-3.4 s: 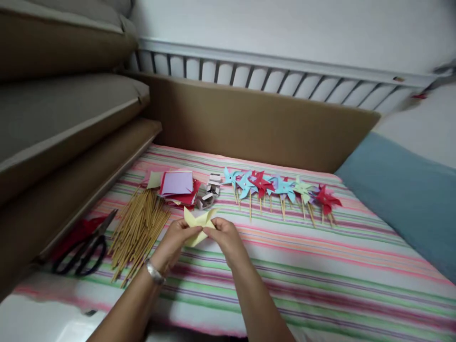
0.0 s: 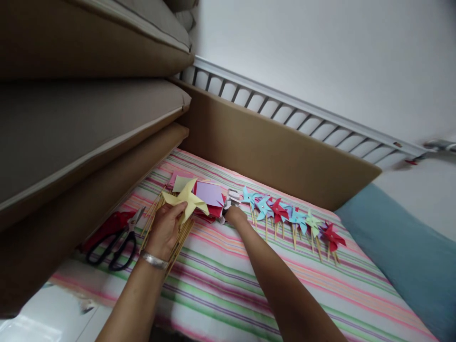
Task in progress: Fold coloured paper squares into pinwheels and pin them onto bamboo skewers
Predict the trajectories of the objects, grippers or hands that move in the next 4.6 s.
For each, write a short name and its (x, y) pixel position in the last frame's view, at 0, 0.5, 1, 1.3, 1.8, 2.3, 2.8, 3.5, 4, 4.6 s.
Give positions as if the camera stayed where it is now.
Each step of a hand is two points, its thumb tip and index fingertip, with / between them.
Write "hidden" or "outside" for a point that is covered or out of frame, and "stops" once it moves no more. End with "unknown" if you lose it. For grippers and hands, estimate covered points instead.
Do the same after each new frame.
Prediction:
yellow paper pinwheel: (187, 199) (188, 201) (188, 201) (189, 201) (194, 206) (200, 207) (213, 212) (218, 211) (212, 212) (213, 211)
left hand: (189, 202)/(187, 198) (192, 204)/(190, 197) (193, 204)/(190, 197) (192, 205)/(190, 198) (199, 210)/(196, 204) (205, 211)/(202, 207) (216, 213)/(213, 211) (222, 214)/(218, 211) (216, 214)/(212, 209) (217, 214)/(213, 210)

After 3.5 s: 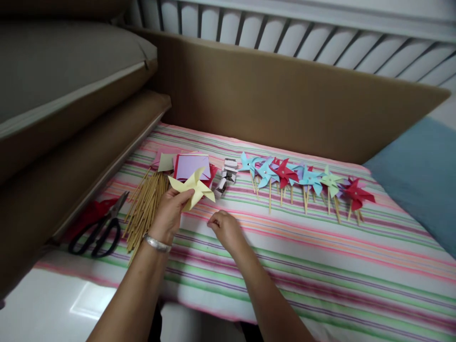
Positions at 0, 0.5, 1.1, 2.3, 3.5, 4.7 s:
yellow paper pinwheel: (193, 187) (186, 188) (186, 188) (223, 201) (222, 203) (225, 207)
left hand: (197, 189)/(195, 187) (189, 190)/(187, 185) (190, 190)/(188, 186) (230, 205)/(228, 201) (230, 209)/(228, 204) (231, 211)/(230, 206)
right hand: (211, 223)/(208, 227) (212, 224)/(208, 222) (219, 223)/(212, 220) (232, 210)/(228, 209) (230, 210)/(229, 211) (231, 210)/(234, 210)

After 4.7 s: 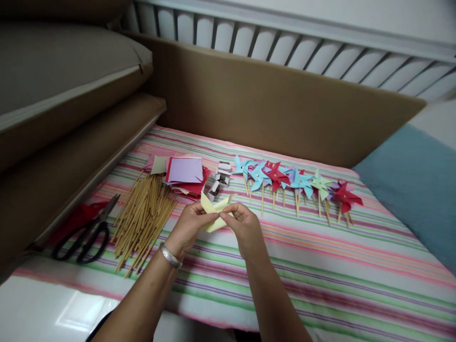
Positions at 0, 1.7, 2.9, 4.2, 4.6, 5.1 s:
yellow paper pinwheel: (215, 210) (213, 226) (220, 213) (214, 213) stops
bamboo skewer: hidden (196, 195) (225, 204) (216, 204) (214, 203) (212, 203)
left hand: (221, 214)/(221, 208) (214, 233)/(216, 230) (218, 209)/(220, 208) (210, 208)/(214, 207) stops
right hand: (221, 213)/(225, 212) (205, 213)/(205, 205) (233, 211)/(228, 209) (230, 213)/(225, 212) stops

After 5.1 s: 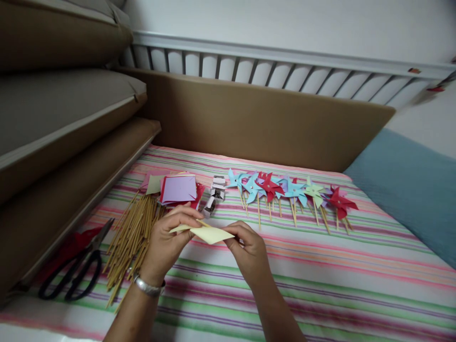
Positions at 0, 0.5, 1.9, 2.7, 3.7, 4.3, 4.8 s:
yellow paper pinwheel: (206, 233) (214, 242) (221, 241) stops
bamboo skewer: (204, 223) (214, 231) stops
left hand: (201, 229)/(201, 228) (208, 234)/(209, 235) (216, 234)/(217, 235) (217, 234)/(219, 234) (214, 233)/(215, 233) (216, 234)/(218, 236) (215, 234)/(217, 237)

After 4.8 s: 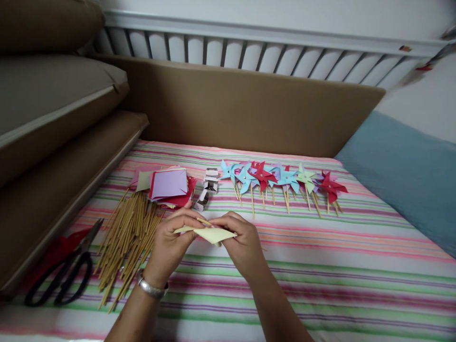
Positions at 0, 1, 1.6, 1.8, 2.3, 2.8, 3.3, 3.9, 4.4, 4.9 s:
yellow paper pinwheel: (209, 234) (209, 235) (209, 235) (208, 231) (189, 218) (172, 211) (237, 176) (234, 173) (215, 174) (215, 174)
bamboo skewer: (204, 222) (202, 223) (201, 223) (202, 222) (204, 221) (205, 220) (242, 205) (238, 201) (227, 193) (227, 193)
left hand: (204, 228)/(207, 231) (202, 228)/(205, 231) (202, 228)/(205, 232) (201, 226)/(200, 224) (193, 218)/(184, 201) unknown
right hand: (218, 232)/(206, 224) (216, 232)/(203, 226) (215, 231)/(204, 225) (214, 229)/(202, 224) (213, 230)/(207, 222) (221, 225)/(219, 223) (242, 217)/(241, 219) (240, 213)/(239, 212) (166, 197)/(164, 188) (160, 195)/(158, 191)

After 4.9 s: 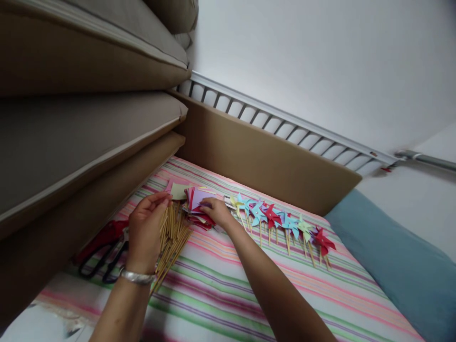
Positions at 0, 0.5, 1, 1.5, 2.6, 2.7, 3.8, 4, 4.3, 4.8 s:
lavender paper square: (202, 199) (222, 211) (223, 223) (240, 223) (223, 224) (224, 224) (236, 233) (234, 233) (234, 236) (245, 241)
left hand: (170, 199)/(167, 195) (214, 211)/(222, 212) (227, 223)/(228, 219) (238, 221)/(246, 222) (225, 224)/(225, 220) (228, 225)/(227, 221) (251, 242)/(245, 235) (247, 240)/(242, 234) (245, 237)/(239, 232) (252, 241)/(248, 239)
right hand: (201, 207)/(199, 204) (234, 223)/(225, 216) (259, 233)/(251, 228) (255, 234)/(257, 224) (238, 244)/(235, 241) (238, 245)/(234, 242) (247, 238)/(246, 242) (246, 238)/(244, 243) (253, 238)/(253, 229) (253, 239)/(252, 227)

